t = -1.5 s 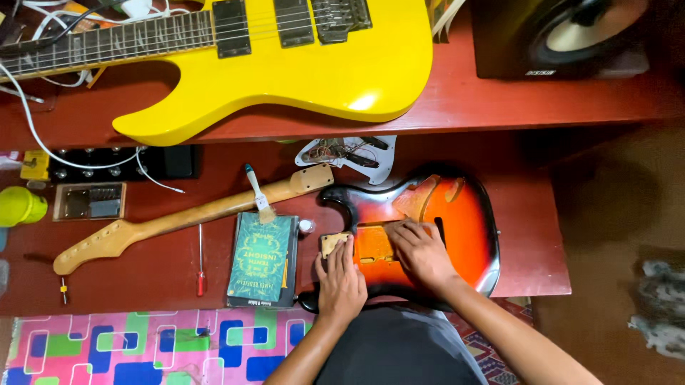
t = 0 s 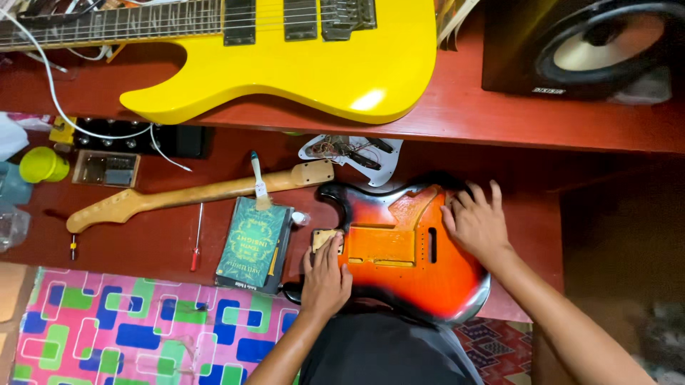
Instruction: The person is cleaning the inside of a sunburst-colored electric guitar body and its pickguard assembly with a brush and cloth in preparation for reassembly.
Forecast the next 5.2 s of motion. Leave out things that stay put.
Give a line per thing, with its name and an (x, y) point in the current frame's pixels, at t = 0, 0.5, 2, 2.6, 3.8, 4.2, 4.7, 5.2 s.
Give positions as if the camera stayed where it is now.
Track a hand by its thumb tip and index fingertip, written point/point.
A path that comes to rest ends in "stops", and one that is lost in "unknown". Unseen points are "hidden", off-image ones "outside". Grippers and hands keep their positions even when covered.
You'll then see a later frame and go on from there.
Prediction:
brown cloth: hidden (456, 199) (400, 245) (408, 208) (429, 195) (403, 222) (405, 223) (365, 241)
sunburst guitar body: (398, 248) (395, 246) (403, 250) (400, 244) (400, 254) (400, 263) (397, 267) (403, 267)
left hand: (345, 268)/(338, 235) (345, 268)/(340, 234) (345, 268)/(345, 234) (365, 241)/(361, 217) (378, 272)/(383, 232) (376, 284)/(383, 247) (373, 286)/(374, 240) (361, 314)/(336, 242)
right hand: (443, 209)/(453, 202) (449, 214)/(449, 214) (417, 236)/(425, 236) (389, 227)/(396, 229) (412, 221)/(411, 214) (390, 248)/(387, 237) (390, 242)/(386, 231) (349, 262)/(346, 257)

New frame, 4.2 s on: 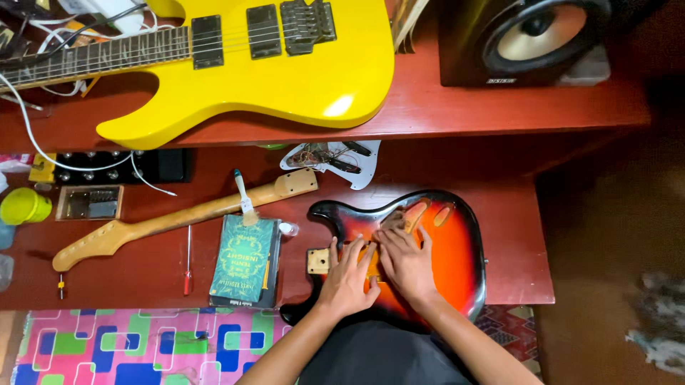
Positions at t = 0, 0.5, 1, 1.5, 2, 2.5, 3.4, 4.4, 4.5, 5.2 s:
brown cloth: (393, 221) (395, 223) (354, 246) (394, 267) (438, 210) (370, 260) (262, 260) (257, 254) stops
white pickguard with pickups: (336, 159) (336, 159) (336, 159) (336, 159) (336, 159) (336, 159) (336, 159) (340, 162) (343, 164) (387, 234)
left hand: (371, 283)/(374, 245) (369, 285)/(364, 240) (360, 314)/(328, 246) (362, 311)/(328, 246) (358, 299)/(304, 248) (352, 289)/(305, 247) (244, 259)/(247, 253) (293, 169)/(295, 162) (297, 172)/(299, 163) (316, 271)/(322, 263)
right hand: (381, 245)/(376, 235) (381, 240)/(376, 230) (343, 264)/(340, 260) (416, 281)/(414, 272) (438, 233)/(438, 234) (358, 281)/(357, 279) (321, 298)/(324, 293) (379, 148)/(381, 160) (383, 150)/(386, 161) (432, 247)/(428, 251)

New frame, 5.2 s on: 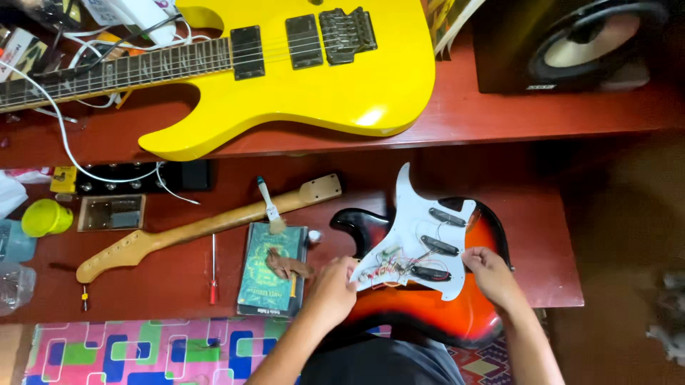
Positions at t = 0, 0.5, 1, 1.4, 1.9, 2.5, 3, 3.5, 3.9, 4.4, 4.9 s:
white pickguard with pickups: (421, 244) (415, 267) (417, 269) (417, 269) (417, 269) (419, 269) (428, 266) (429, 265) (428, 265) stops
white paintbrush with teal tip: (269, 204) (269, 204) (269, 201) (262, 190) (470, 338) (481, 260) (471, 258) (470, 257) (466, 255) (484, 221) (458, 208)
left hand: (354, 283)/(359, 274) (368, 325)/(361, 308) (279, 211)/(259, 219) (260, 209)/(250, 215) (437, 349)/(429, 342) (438, 251)/(420, 252) (449, 252)/(429, 257) (461, 256)/(435, 261) (444, 261)/(426, 244) (445, 265)/(429, 248) (438, 265)/(431, 250)
right hand: (465, 255)/(460, 259) (459, 274)/(462, 274) (465, 284)/(474, 276) (464, 339)/(466, 328) (471, 338)/(451, 328) (483, 258)/(479, 261) (477, 257)/(472, 255) (479, 258)/(477, 252) (477, 256)/(474, 258) (496, 223)/(493, 221) (466, 209)/(461, 209)

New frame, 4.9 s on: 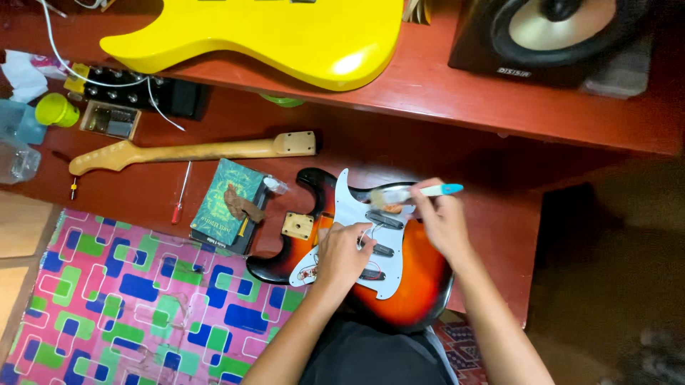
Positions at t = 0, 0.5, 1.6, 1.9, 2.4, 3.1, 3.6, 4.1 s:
white pickguard with pickups: (364, 238) (361, 239) (363, 242) (383, 251) (393, 249) (392, 247) (392, 250) (392, 243)
white paintbrush with teal tip: (416, 194) (397, 183) (329, 214) (360, 235) (377, 238) (388, 241) (467, 279) (451, 294)
left hand: (372, 241)/(371, 225) (367, 242)/(364, 226) (332, 228)/(339, 223) (352, 238)/(361, 229) (365, 253)/(371, 234) (367, 234)/(373, 233) (365, 241)/(366, 228) (392, 257)/(377, 258)
right hand: (411, 191)/(408, 191) (392, 181)/(391, 180) (322, 215)/(317, 204) (351, 231)/(346, 225) (384, 248)/(367, 231) (374, 242)/(373, 233) (443, 276)/(444, 278) (431, 293)/(437, 281)

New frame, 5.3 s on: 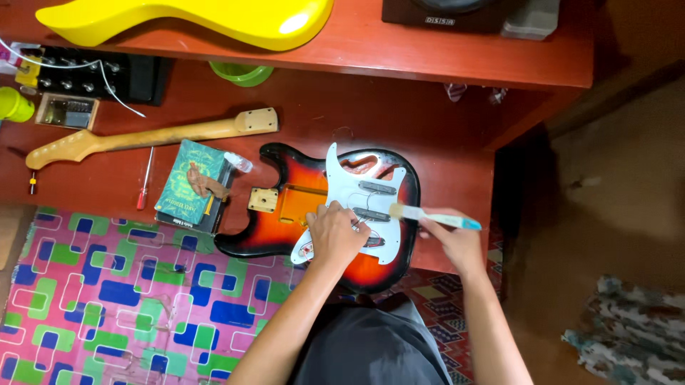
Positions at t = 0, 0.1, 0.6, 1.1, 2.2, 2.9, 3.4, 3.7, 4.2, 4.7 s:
white pickguard with pickups: (359, 210) (356, 213) (354, 213) (349, 208) (320, 215) (312, 216) (316, 220) (320, 215) (315, 210) (332, 210)
white paintbrush with teal tip: (435, 218) (430, 209) (404, 202) (433, 255) (336, 287) (276, 310) (290, 276) (292, 243) (315, 208) (335, 203)
left hand: (363, 223)/(356, 227) (362, 226)/(354, 229) (359, 226)/(354, 228) (336, 252)/(327, 215) (312, 251)/(307, 247) (314, 250)/(308, 248) (277, 263)/(277, 230) (291, 262)/(294, 237) (290, 259)/(299, 242) (294, 260)/(301, 243)
right hand: (414, 221)/(420, 214) (413, 213)/(420, 203) (390, 207)/(394, 200) (423, 255)/(425, 250) (327, 284)/(331, 277) (262, 306)/(267, 296) (279, 263)/(282, 270) (277, 239)/(285, 249) (305, 204)/(307, 203) (330, 209)/(330, 206)

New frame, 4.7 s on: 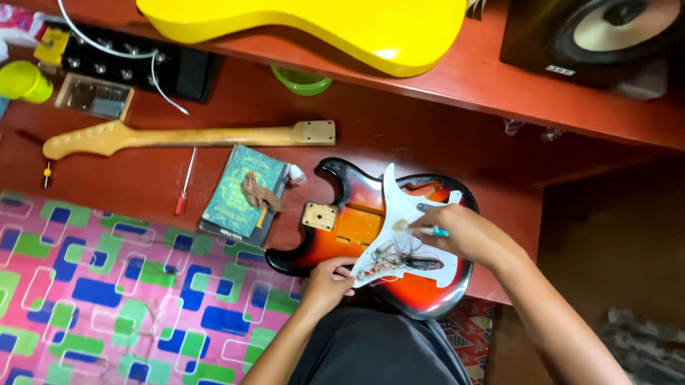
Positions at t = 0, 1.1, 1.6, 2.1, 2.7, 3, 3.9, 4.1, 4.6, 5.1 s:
white paintbrush with teal tip: (422, 229) (427, 224) (420, 203) (413, 196) (424, 226) (425, 234) (424, 229) (424, 231) (415, 199) (411, 192)
left hand: (353, 280)/(357, 262) (379, 238)/(382, 238) (378, 238)/(378, 240) (392, 228)/(389, 223) (345, 230)/(365, 211) (347, 237)/(342, 238) (361, 242)/(355, 250) (371, 218)/(359, 199) (390, 228)/(390, 219) (384, 235)/(386, 227)
right hand: (417, 236)/(414, 231) (419, 228)/(414, 225) (415, 208)/(412, 205) (407, 199)/(405, 194) (416, 229)/(412, 226) (416, 236)/(412, 230) (417, 231)/(412, 224) (416, 233)/(409, 226) (408, 201)/(405, 197) (406, 197)/(405, 194)

